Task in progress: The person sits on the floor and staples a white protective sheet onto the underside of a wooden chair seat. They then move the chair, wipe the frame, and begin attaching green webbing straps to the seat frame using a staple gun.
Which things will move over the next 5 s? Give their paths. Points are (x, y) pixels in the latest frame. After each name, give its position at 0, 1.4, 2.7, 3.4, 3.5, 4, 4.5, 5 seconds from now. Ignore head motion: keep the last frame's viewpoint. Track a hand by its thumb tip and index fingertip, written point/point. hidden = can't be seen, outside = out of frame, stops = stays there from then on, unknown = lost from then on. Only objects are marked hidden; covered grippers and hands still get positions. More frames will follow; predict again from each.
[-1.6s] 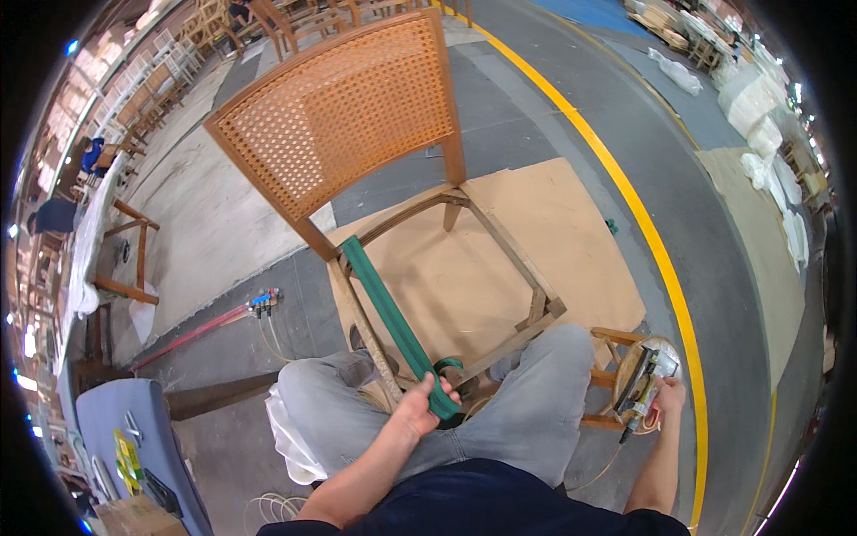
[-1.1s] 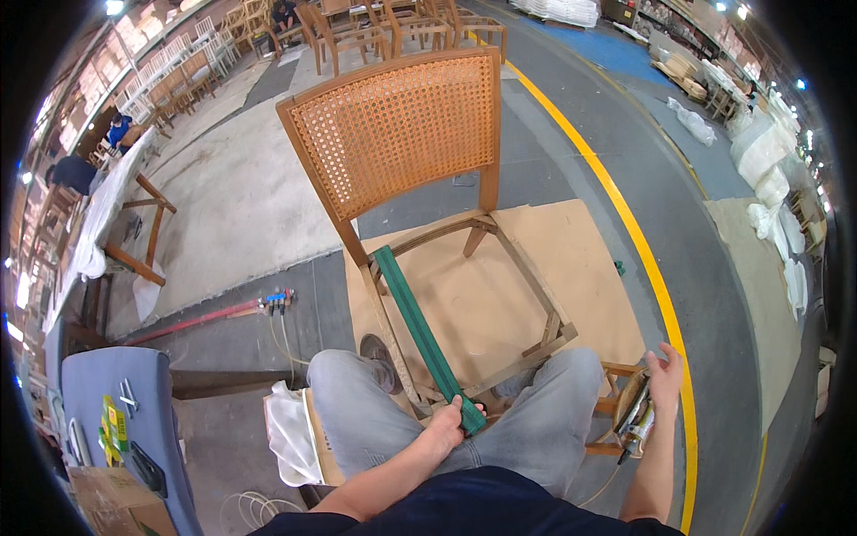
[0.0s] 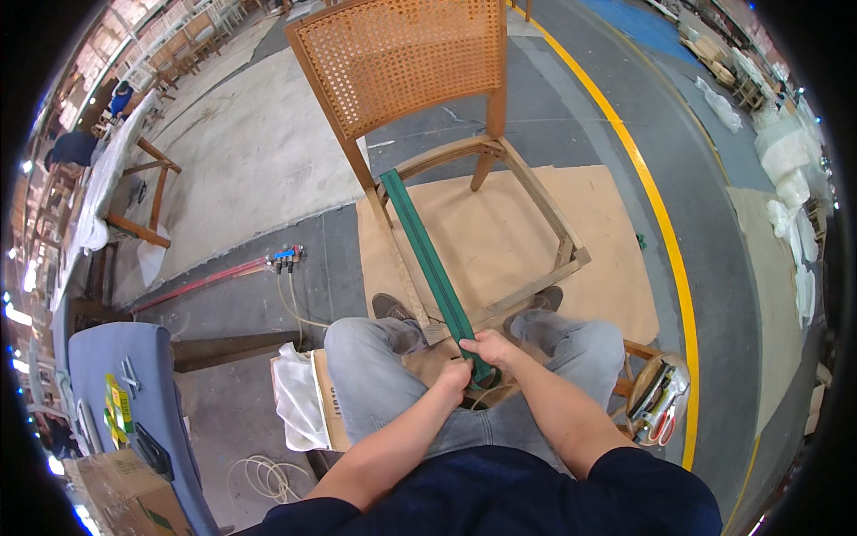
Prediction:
green webbing strap: (428, 261) (431, 248) (405, 278) (420, 256) (425, 257) (445, 250) (456, 244) (462, 246)
pneumatic staple gun: (660, 393) (660, 393) hidden (673, 389) (668, 399) (688, 373) (517, 307) (514, 311)
left hand: (472, 350)/(479, 358) (468, 328)/(464, 291) (453, 319)/(455, 328) (454, 307)/(457, 305) (459, 311)/(462, 309) (474, 312)/(480, 311) (476, 301)/(481, 305) (475, 305)/(482, 307)
right hand: (458, 339)/(459, 348) (461, 318)/(452, 324) (442, 282)/(434, 293) (677, 383)/(682, 386) (670, 408)/(676, 412) (683, 378)/(696, 367) (513, 328)/(522, 321) (508, 334)/(516, 319)

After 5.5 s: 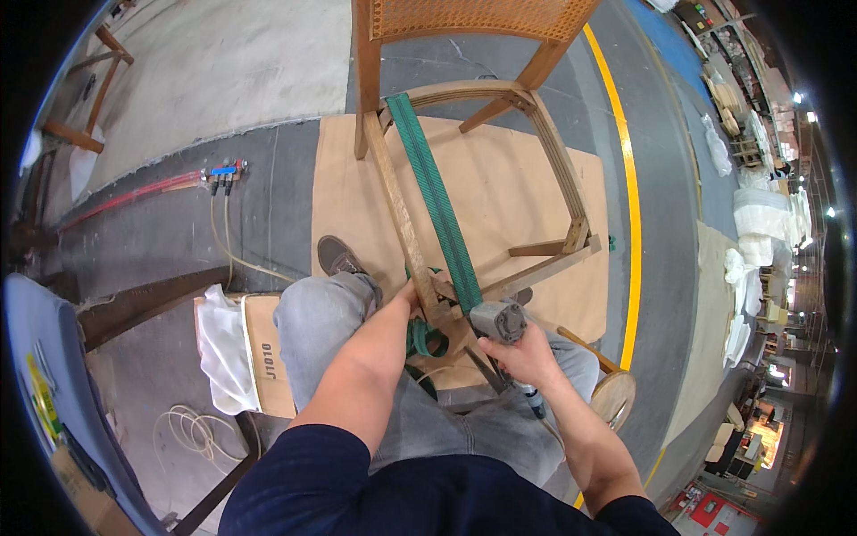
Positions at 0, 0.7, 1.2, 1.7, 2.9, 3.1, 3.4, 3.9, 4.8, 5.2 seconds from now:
green webbing strap: (437, 201) (422, 194) (424, 197) (429, 200) (432, 198) (432, 196) (432, 195) (434, 194) (417, 195) (400, 188)
pneumatic staple gun: (499, 330) (589, 354) (573, 364) (556, 355) (526, 329) (523, 324) (518, 322) (510, 326) (657, 389) (622, 416)
left hand: (446, 272)/(453, 274) (439, 338)/(428, 312) (470, 326)/(447, 307) (477, 323)/(460, 311) (457, 261)/(467, 270) (458, 261)/(467, 270) (458, 260)/(466, 269) (457, 259)/(467, 270) (466, 298)/(472, 284) (474, 293)/(477, 268)
right hand: (483, 343)/(492, 327) (554, 358)/(556, 350) (540, 362)/(542, 343) (525, 354)/(528, 342) (497, 328)/(503, 328) (496, 325)/(503, 326) (494, 327)/(500, 321) (487, 331)/(494, 320) (643, 369)/(637, 369) (625, 398)/(615, 397)

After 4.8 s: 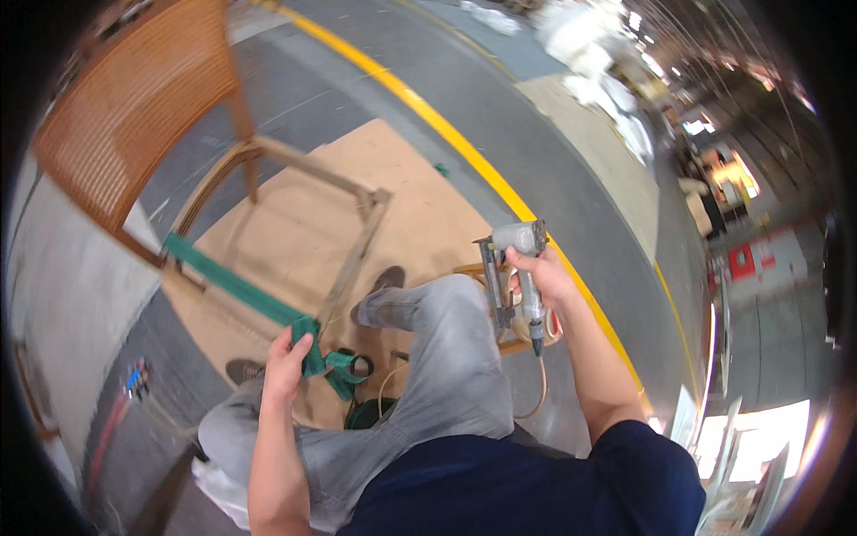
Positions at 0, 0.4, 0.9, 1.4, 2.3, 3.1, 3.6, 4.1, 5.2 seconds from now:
green webbing strap: (238, 288) (230, 293) (219, 320) (245, 330) (236, 323) (200, 314) stops
green webbing strap: hidden hidden hidden hidden hidden (364, 363) (365, 309) (349, 335) (361, 335)
pneumatic staple gun: (514, 261) (542, 296) stops
red-handled scissors: (552, 326) (549, 324) (547, 323) (584, 318) (342, 375) (556, 314) (557, 323) stops
left hand: (308, 334)/(309, 319) (321, 322)/(313, 301) (311, 353)/(310, 350) (292, 395)/(306, 401) (269, 401)/(280, 397) (356, 384)/(352, 368) (361, 314)/(357, 313) (337, 330)/(333, 320) (335, 318)/(328, 309)
right hand: (502, 252)/(504, 255) (542, 278)/(535, 285) (546, 305)/(550, 297) (569, 315)/(574, 296) (347, 378)/(333, 362) (550, 323)/(558, 311) (405, 335)/(390, 312) (365, 327)/(353, 318) (350, 305)/(347, 293)

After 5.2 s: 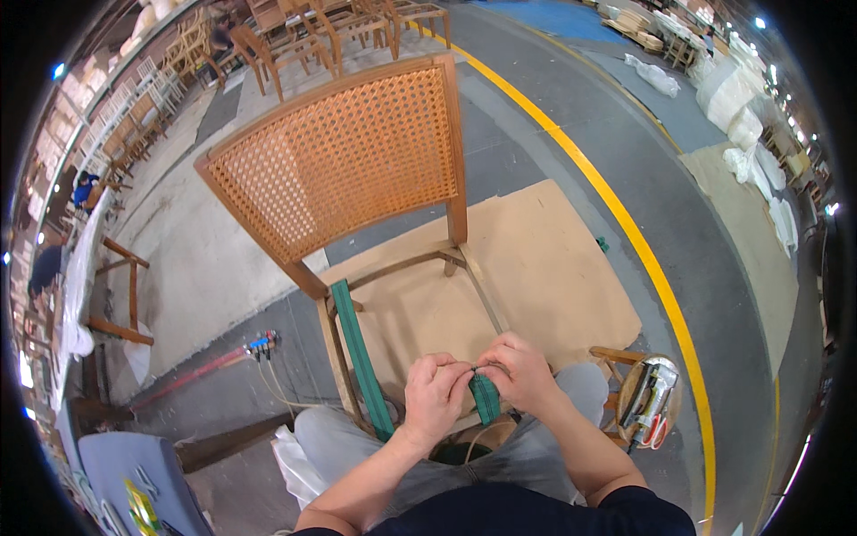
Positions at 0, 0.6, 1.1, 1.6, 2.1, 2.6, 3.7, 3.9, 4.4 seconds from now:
green webbing strap: (483, 394) (469, 318) (470, 326) (471, 328) (473, 323) (471, 322) (466, 325) (470, 327) (472, 321)
pneumatic staple gun: (651, 397) (651, 397) (651, 397) (649, 397) (659, 392) (542, 271) (454, 251) (447, 251) (443, 248)
left hand: (467, 373)/(464, 365) (425, 248)/(423, 250) (430, 249)/(427, 250) (435, 251)/(432, 247) (441, 267)/(436, 243) (442, 269)/(437, 246) (445, 275)/(436, 261) (454, 283)/(451, 283) (458, 280)/(458, 284)
right hand: (483, 367)/(484, 356) (479, 352)/(485, 328) (507, 351)/(515, 332) (651, 400)/(660, 403) (663, 392)/(675, 384) (540, 263)/(544, 266) (449, 249)/(455, 256) (443, 251)/(450, 257) (439, 249)/(446, 255)

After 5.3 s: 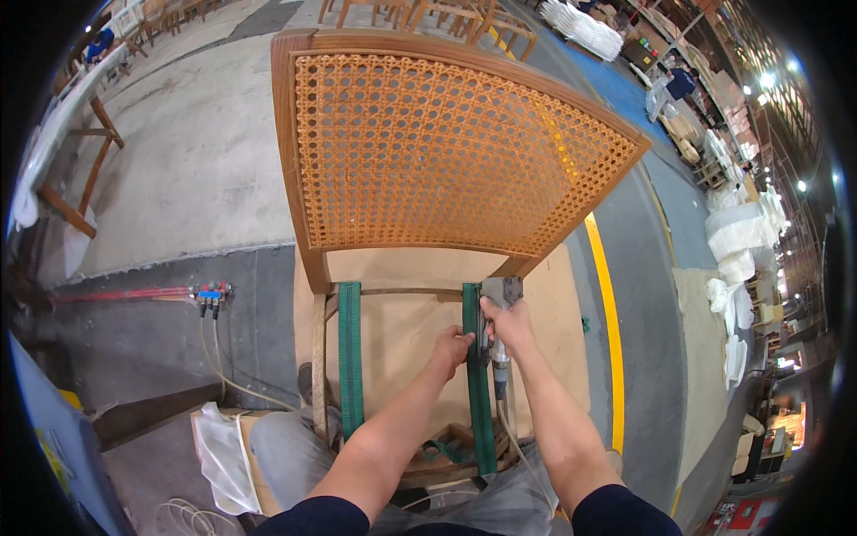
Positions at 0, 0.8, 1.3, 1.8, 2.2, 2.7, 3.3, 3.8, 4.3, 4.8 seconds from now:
wooden chair with cane back: (422, 233) (422, 233) (439, 195) (439, 177) stops
green webbing strap: (478, 379) (503, 389) (489, 392) (489, 392) (489, 372) (507, 371) (491, 361) (484, 352) (466, 341) (429, 341)
pneumatic staple gun: (498, 306) (624, 472) (605, 475) (596, 485) stops
left hand: (475, 333)/(473, 335) (489, 440)/(485, 442) (452, 469)/(449, 446) (451, 437)/(450, 419) (467, 392)/(463, 395) (470, 450)/(461, 442) (480, 435)/(447, 422) (477, 424)/(444, 415) (471, 428)/(450, 420) (450, 415)/(453, 425)
right hand: (482, 298)/(485, 305) (630, 453)/(621, 457) (614, 468)/(616, 468) (592, 438)/(598, 425) (520, 399)/(514, 391) (471, 419)/(466, 425) (460, 428)/(458, 432) (485, 408)/(460, 404) (466, 406)/(453, 400) (462, 400)/(450, 396)

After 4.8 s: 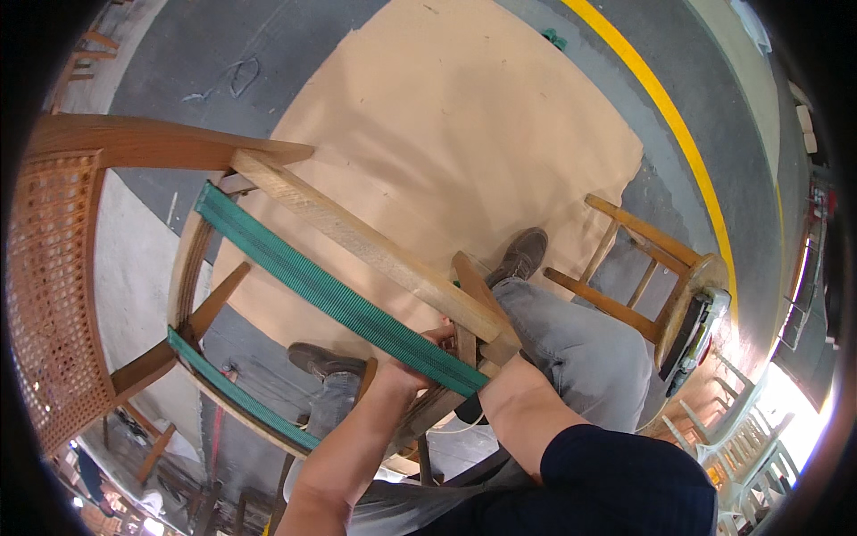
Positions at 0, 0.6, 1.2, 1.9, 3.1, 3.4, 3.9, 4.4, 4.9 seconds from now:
green webbing strap: (335, 297) (346, 272) (345, 259) (362, 247) (356, 235) (353, 236) (349, 234) (342, 335) (349, 406)
pneumatic staple gun: (698, 331) (698, 331) (696, 317) (565, 378) (536, 365) (530, 371) (527, 378) (615, 417) (588, 400)
left hand: (454, 325)/(469, 328) (429, 271)/(442, 272) (422, 247)/(439, 246) (454, 233)/(472, 232) (458, 226)/(475, 226) (457, 223)/(474, 224) (456, 229)/(473, 232) (506, 382)/(496, 355) (500, 373)/(510, 362)
right hand: (470, 266)/(455, 270) (453, 315)/(451, 321) (691, 327)/(699, 324) (552, 408)/(555, 390) (520, 395)/(526, 377) (515, 399)/(517, 382) (516, 410)/(515, 385) (594, 448)/(604, 391) (564, 430)/(570, 381)

